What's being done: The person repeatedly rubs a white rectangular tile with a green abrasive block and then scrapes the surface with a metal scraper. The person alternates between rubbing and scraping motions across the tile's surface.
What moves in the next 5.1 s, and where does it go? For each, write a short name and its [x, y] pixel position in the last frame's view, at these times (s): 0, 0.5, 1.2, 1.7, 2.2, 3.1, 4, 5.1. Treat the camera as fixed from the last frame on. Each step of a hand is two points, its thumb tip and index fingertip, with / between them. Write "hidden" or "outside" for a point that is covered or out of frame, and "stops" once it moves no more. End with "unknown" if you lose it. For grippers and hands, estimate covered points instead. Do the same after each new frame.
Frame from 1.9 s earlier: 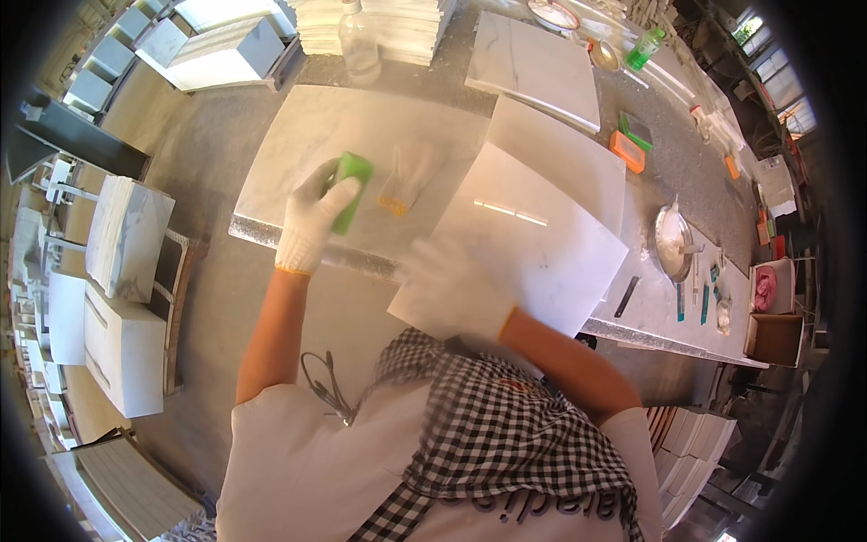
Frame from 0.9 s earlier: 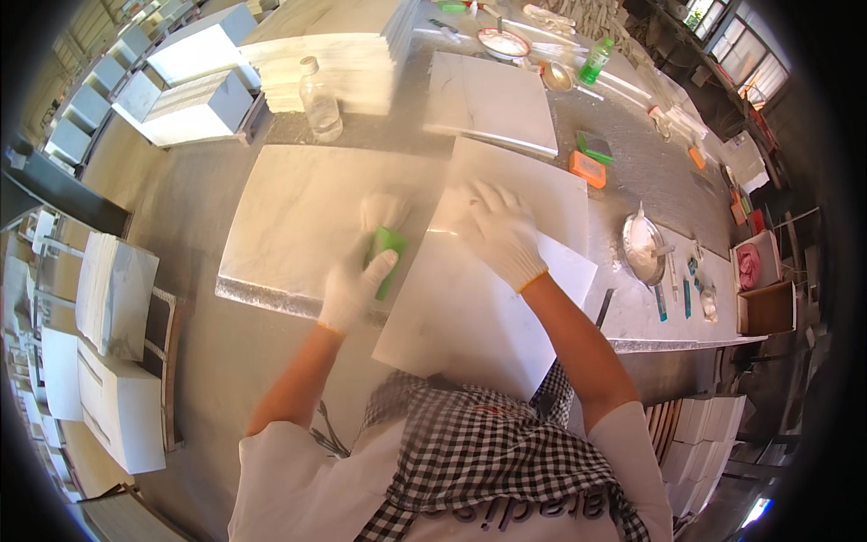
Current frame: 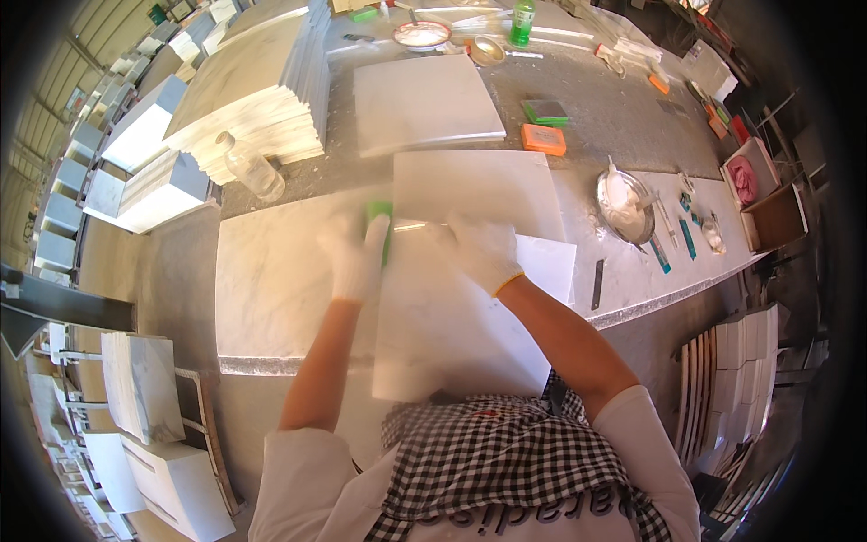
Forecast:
green abrasive block: [379, 230] [374, 249] [375, 228] [371, 224] [373, 220] [368, 225] [356, 244] [312, 263]
left hand: [381, 221]/[368, 219] [376, 234]/[366, 222] [376, 220]/[368, 213] [376, 219]/[364, 211] [374, 215]/[365, 206] [368, 216]/[373, 223] [360, 232]/[357, 223] [414, 217]/[394, 188]
right hand: [434, 229]/[456, 234] [432, 228]/[452, 230] [431, 228]/[453, 234] [428, 228]/[452, 235] [428, 229]/[450, 234] [425, 229]/[450, 238] [417, 225]/[431, 219] [609, 308]/[616, 298]

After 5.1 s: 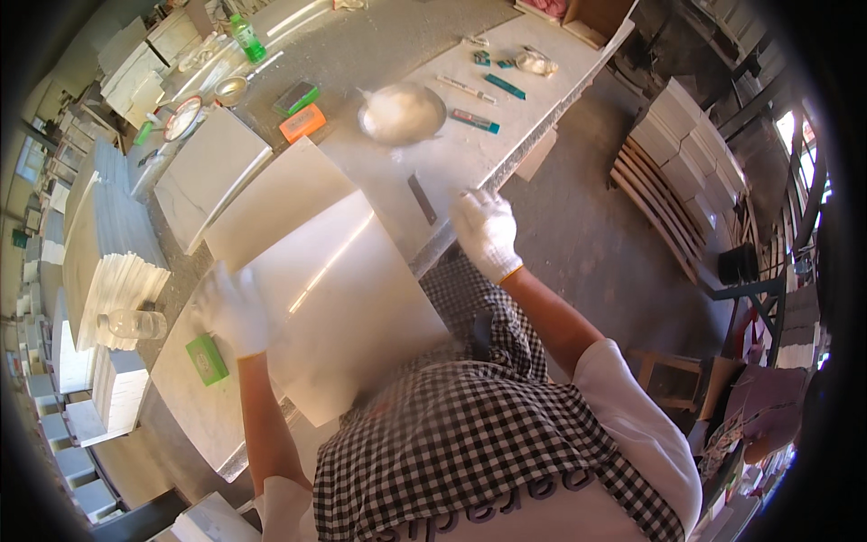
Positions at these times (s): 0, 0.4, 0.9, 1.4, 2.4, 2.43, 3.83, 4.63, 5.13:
glossy white marble tile: [339, 305] [340, 304] [338, 310] [335, 308] [329, 310] [329, 311] [327, 309] [318, 300] [309, 289]
dark metal putty blade: hidden hidden [435, 135] [431, 134] [330, 204] [328, 205] [338, 207] [320, 233] [313, 258]
left hand: [242, 272]/[216, 263] [283, 238]/[274, 255] [288, 239]/[282, 262] [290, 237]/[283, 260] [288, 242]/[283, 260] [288, 243]/[283, 260] [283, 249]/[284, 259] [286, 259]/[273, 244] [275, 267]/[271, 253]
right hand: [455, 209]/[452, 196] [443, 176]/[440, 159] [433, 138]/[441, 133] [436, 136]/[441, 130] [359, 192]/[352, 186] [358, 196]/[351, 190] [354, 206]/[356, 206] [331, 212]/[330, 216] [326, 235]/[329, 248]

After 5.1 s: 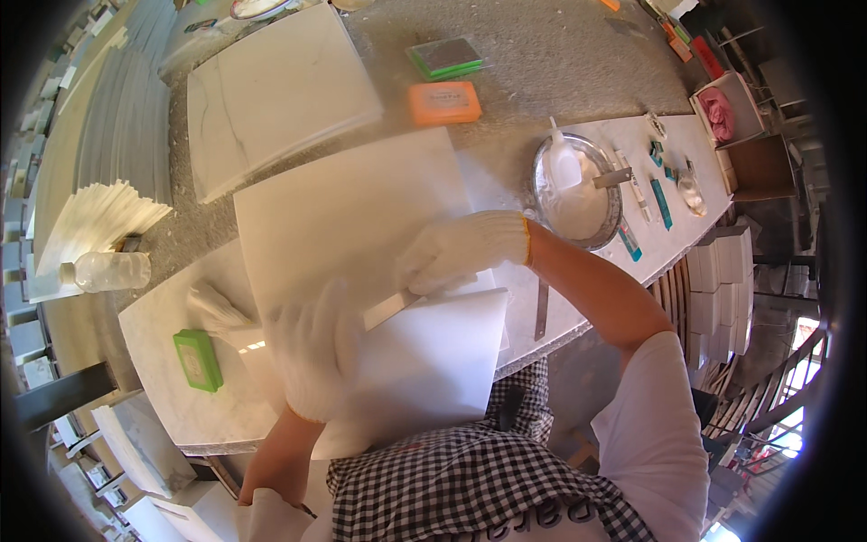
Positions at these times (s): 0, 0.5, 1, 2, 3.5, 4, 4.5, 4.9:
glossy white marble tile: [379, 371] [378, 370] [397, 366] [386, 373] stops
dark metal putty blade: [387, 309] [413, 313] [447, 218] [589, 238] stops
shiny metal scraper blade: [612, 178] [612, 178] [612, 178] [620, 166] [402, 296] [407, 295] [416, 293] [410, 298]
left hand: [339, 316]/[335, 286] [340, 320]/[336, 284] [342, 311]/[335, 282] [353, 280]/[344, 285] stops
right hand: [418, 291]/[409, 297] [442, 287]/[433, 292] [477, 215]/[473, 206] [624, 154]/[632, 151] [425, 271]/[416, 263] [433, 273]/[426, 263] [443, 269]/[439, 261] [438, 270]/[428, 262]

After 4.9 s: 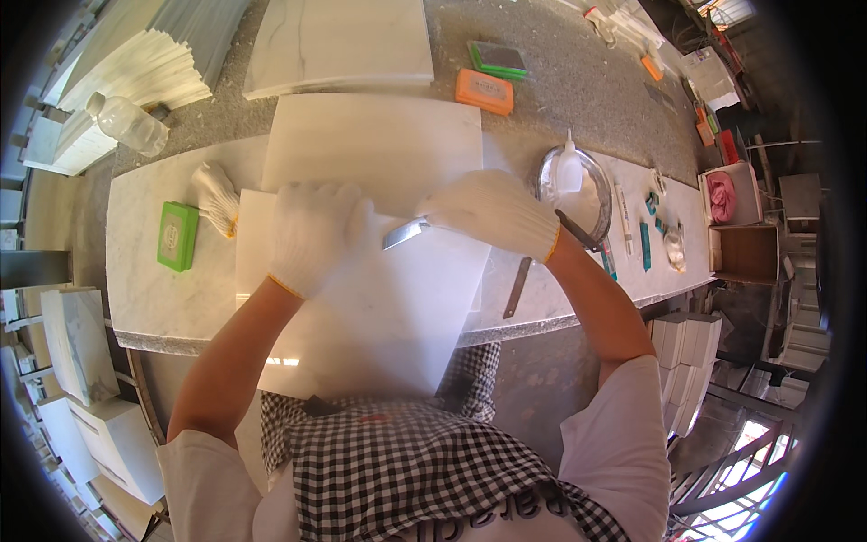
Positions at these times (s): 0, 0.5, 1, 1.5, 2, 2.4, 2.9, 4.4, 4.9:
shiny metal scraper blade: [405, 233] [418, 235] [441, 234] [420, 242] [456, 230] [426, 243] [472, 255] [416, 238] [407, 238]
right hand: [438, 217]/[429, 211] [446, 222]/[440, 217] [473, 231]/[469, 224] [451, 226]/[438, 223] [488, 224]/[477, 219] [452, 225]/[441, 222] [500, 245]/[489, 237] [446, 218]/[446, 219] [443, 225]/[440, 222]

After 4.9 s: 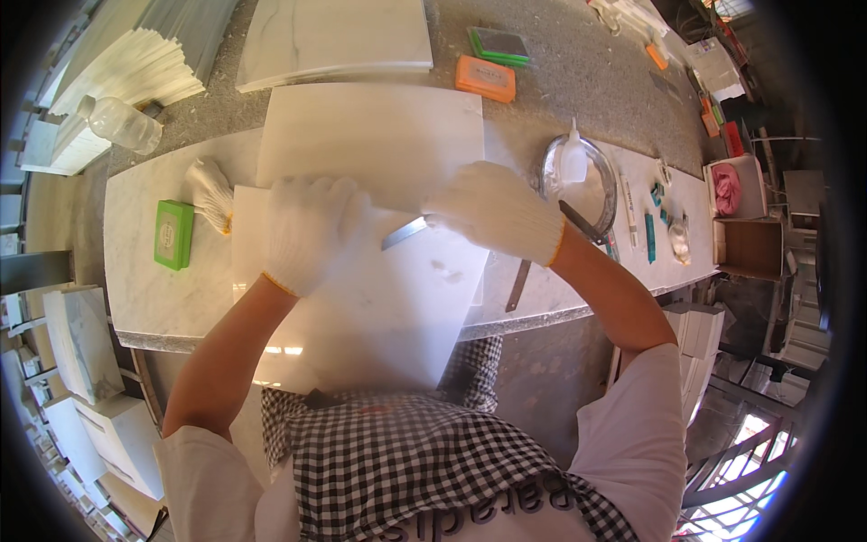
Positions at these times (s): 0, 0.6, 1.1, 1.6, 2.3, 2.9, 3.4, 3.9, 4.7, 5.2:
shiny metal scraper blade: [405, 232] [422, 239] [427, 236] [435, 238] [427, 243] [458, 203] [363, 234] [558, 264] [521, 341] [518, 340]
left hand: [356, 198]/[341, 210] [350, 196]/[346, 199] [356, 198]/[343, 208] [350, 196]/[344, 198] [356, 200]/[349, 201] [356, 195]/[345, 203] [343, 184]/[347, 184] [349, 179]/[342, 182] [446, 229]/[426, 143] [403, 191]/[383, 131]
right hand: [443, 217]/[440, 214] [462, 221]/[457, 221] [460, 219]/[457, 216] [470, 224]/[468, 223] [462, 226]/[457, 221] [488, 221]/[492, 213] [359, 270]/[338, 278] [525, 278]/[519, 260] [507, 357]/[498, 349] [502, 357]/[493, 349]

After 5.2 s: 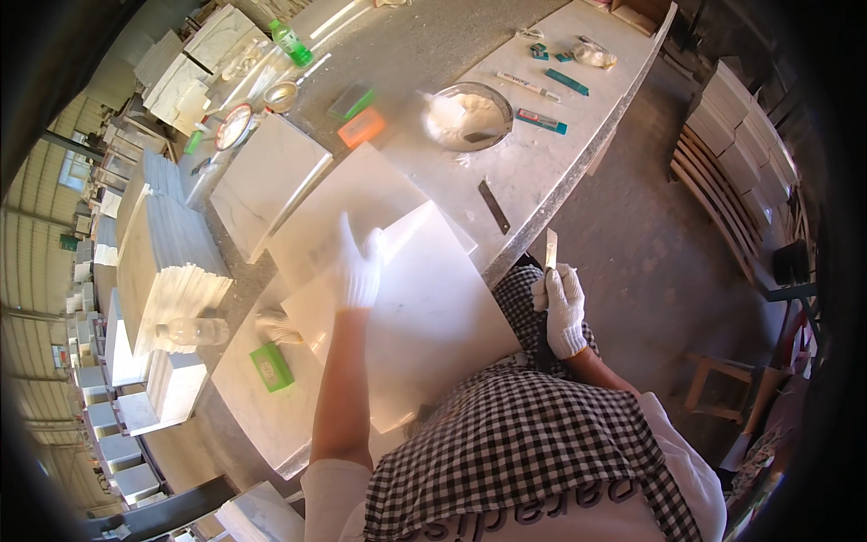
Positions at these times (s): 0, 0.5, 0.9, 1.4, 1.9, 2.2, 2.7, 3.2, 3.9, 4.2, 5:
shiny metal scraper blade: [551, 249] [512, 277] [416, 283] [385, 220] [380, 253] [389, 252] [387, 252] [396, 249] [402, 245] [385, 258] [405, 247]
left hand: [377, 233]/[338, 214] [343, 249]/[338, 270] [347, 250]/[338, 270] [350, 255]/[348, 273] stops
right hand: [551, 271]/[543, 273] [512, 291]/[508, 284] [441, 307]/[428, 289] [408, 206]/[408, 199] [385, 228]/[391, 223] [391, 224]/[394, 221] [389, 226]/[392, 223] [401, 217]/[405, 217] [403, 217]/[404, 218] [389, 228]/[392, 228] [408, 219]/[411, 216]

